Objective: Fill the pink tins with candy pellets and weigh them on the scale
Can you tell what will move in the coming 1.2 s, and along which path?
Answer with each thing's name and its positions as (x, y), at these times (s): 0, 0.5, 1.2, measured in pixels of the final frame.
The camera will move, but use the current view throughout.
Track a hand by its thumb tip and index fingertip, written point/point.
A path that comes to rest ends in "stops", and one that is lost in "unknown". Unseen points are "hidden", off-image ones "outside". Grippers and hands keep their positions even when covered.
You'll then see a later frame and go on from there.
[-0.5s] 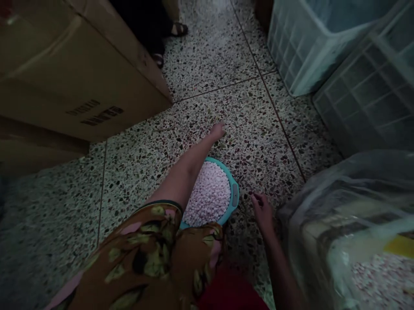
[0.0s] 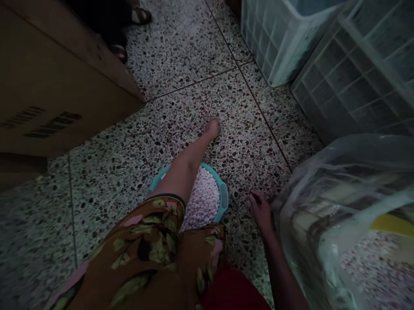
right hand: (251, 195)/(250, 193) (226, 185)/(224, 191) (263, 184)/(259, 200)

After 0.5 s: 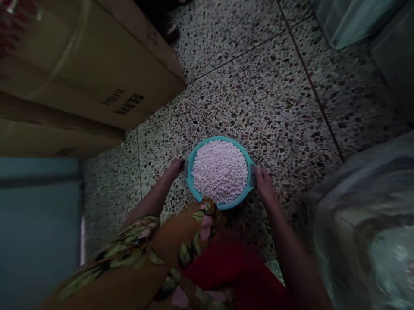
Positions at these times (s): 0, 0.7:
right hand: (256, 166)/(253, 173) (304, 156)/(296, 178)

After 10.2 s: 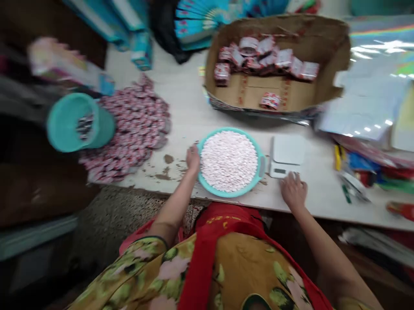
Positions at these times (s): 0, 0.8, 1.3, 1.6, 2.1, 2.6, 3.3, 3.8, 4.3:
pink candy tin: (270, 101) (270, 101) (270, 101) (270, 101) (269, 101) (283, 136) (309, 202) (269, 187) (277, 188)
left hand: (194, 145)/(196, 150) (194, 146)/(196, 150) (194, 146)/(195, 151) (193, 149)/(192, 151) (188, 151)/(188, 152) (226, 153)/(226, 154) (199, 150)/(195, 147) (263, 168)/(262, 164) (278, 164)/(277, 161)
right hand: (281, 182)/(282, 180) (278, 182)/(281, 182) (280, 181)/(287, 176) (298, 166)/(307, 161) (265, 99)/(274, 97) unknown

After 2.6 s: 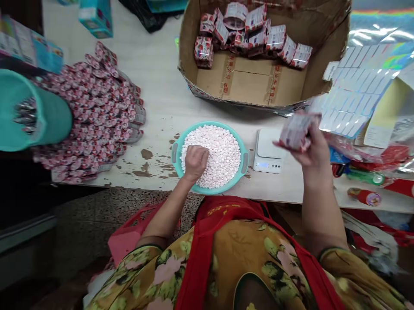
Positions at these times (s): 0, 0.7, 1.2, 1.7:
pink candy tin: (267, 130) (286, 195) (250, 183) (257, 185)
left hand: (205, 151)/(206, 151) (176, 148)/(171, 144) (244, 167)/(244, 162) (260, 162)/(259, 158)

